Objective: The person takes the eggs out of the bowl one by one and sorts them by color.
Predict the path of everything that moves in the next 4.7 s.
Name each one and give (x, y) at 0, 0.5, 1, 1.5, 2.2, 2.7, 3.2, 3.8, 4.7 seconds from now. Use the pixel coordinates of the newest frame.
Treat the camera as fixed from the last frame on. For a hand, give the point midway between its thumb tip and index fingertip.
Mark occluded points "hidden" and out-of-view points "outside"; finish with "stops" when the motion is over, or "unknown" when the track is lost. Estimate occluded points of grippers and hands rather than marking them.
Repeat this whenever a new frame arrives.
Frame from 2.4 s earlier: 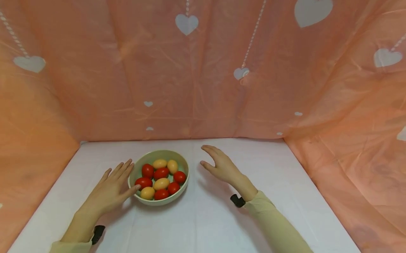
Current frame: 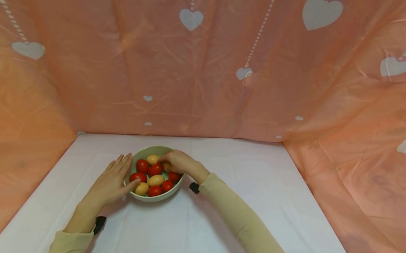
yellow egg: (167, 165) (167, 166) (166, 163) (168, 158) (187, 152) (198, 159) (199, 167) stops
right hand: (160, 165) (159, 165) (159, 164) (163, 157) (183, 149) (195, 154) (196, 162) stops

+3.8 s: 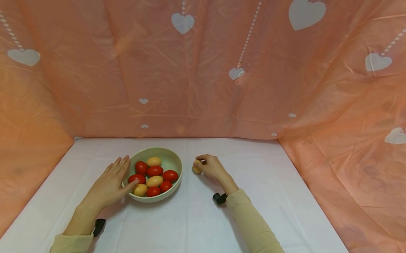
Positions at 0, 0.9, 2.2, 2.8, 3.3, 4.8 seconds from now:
right hand: (192, 161) (192, 159) (155, 160) (150, 163) (151, 164) (154, 161)

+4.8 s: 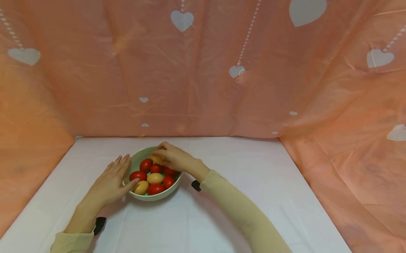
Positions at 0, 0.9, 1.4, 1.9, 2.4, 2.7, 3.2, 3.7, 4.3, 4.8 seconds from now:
yellow egg: (157, 157) (183, 151) (201, 151) (208, 155) (209, 163) stops
right hand: (154, 160) (180, 153) (199, 152) (205, 156) (206, 162) (206, 164) (206, 165) (206, 164) (200, 153) (179, 154)

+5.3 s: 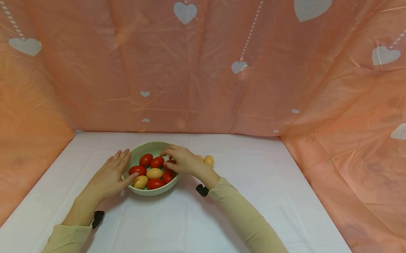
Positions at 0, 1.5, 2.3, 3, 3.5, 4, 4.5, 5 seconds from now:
yellow egg: (154, 174) (153, 173) (153, 171) (159, 162) (174, 153) (193, 149) (210, 147) (220, 152)
right hand: (160, 161) (150, 175) (150, 173) (156, 163) (171, 155) (190, 150) (208, 147) (218, 151)

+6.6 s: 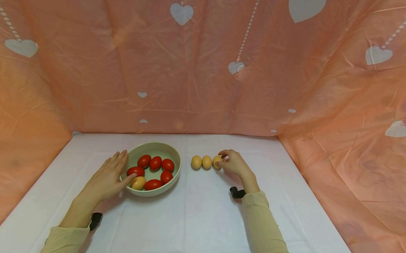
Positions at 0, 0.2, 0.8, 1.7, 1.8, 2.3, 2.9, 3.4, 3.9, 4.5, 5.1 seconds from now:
yellow egg: (138, 183) (138, 183) (138, 183) (138, 183) (138, 183) (138, 183) (138, 183) (137, 183) (138, 184) (137, 180) (147, 169)
right hand: (215, 159) (216, 157) (209, 146) (172, 154) (167, 156) (151, 169) (138, 181) (138, 182) (137, 183) (138, 180) (147, 170)

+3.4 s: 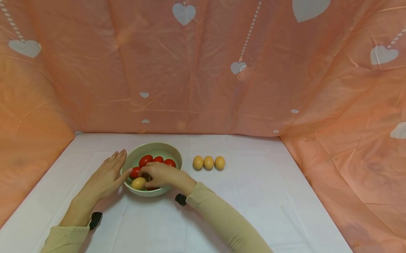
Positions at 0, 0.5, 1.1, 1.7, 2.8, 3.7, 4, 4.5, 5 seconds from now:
yellow egg: (139, 183) (139, 184) (139, 180) (149, 169) (201, 154) (230, 153) (232, 161) stops
right hand: (139, 182) (139, 182) (140, 180) (149, 170) (197, 155) (227, 154) (228, 161) (227, 162) (226, 164)

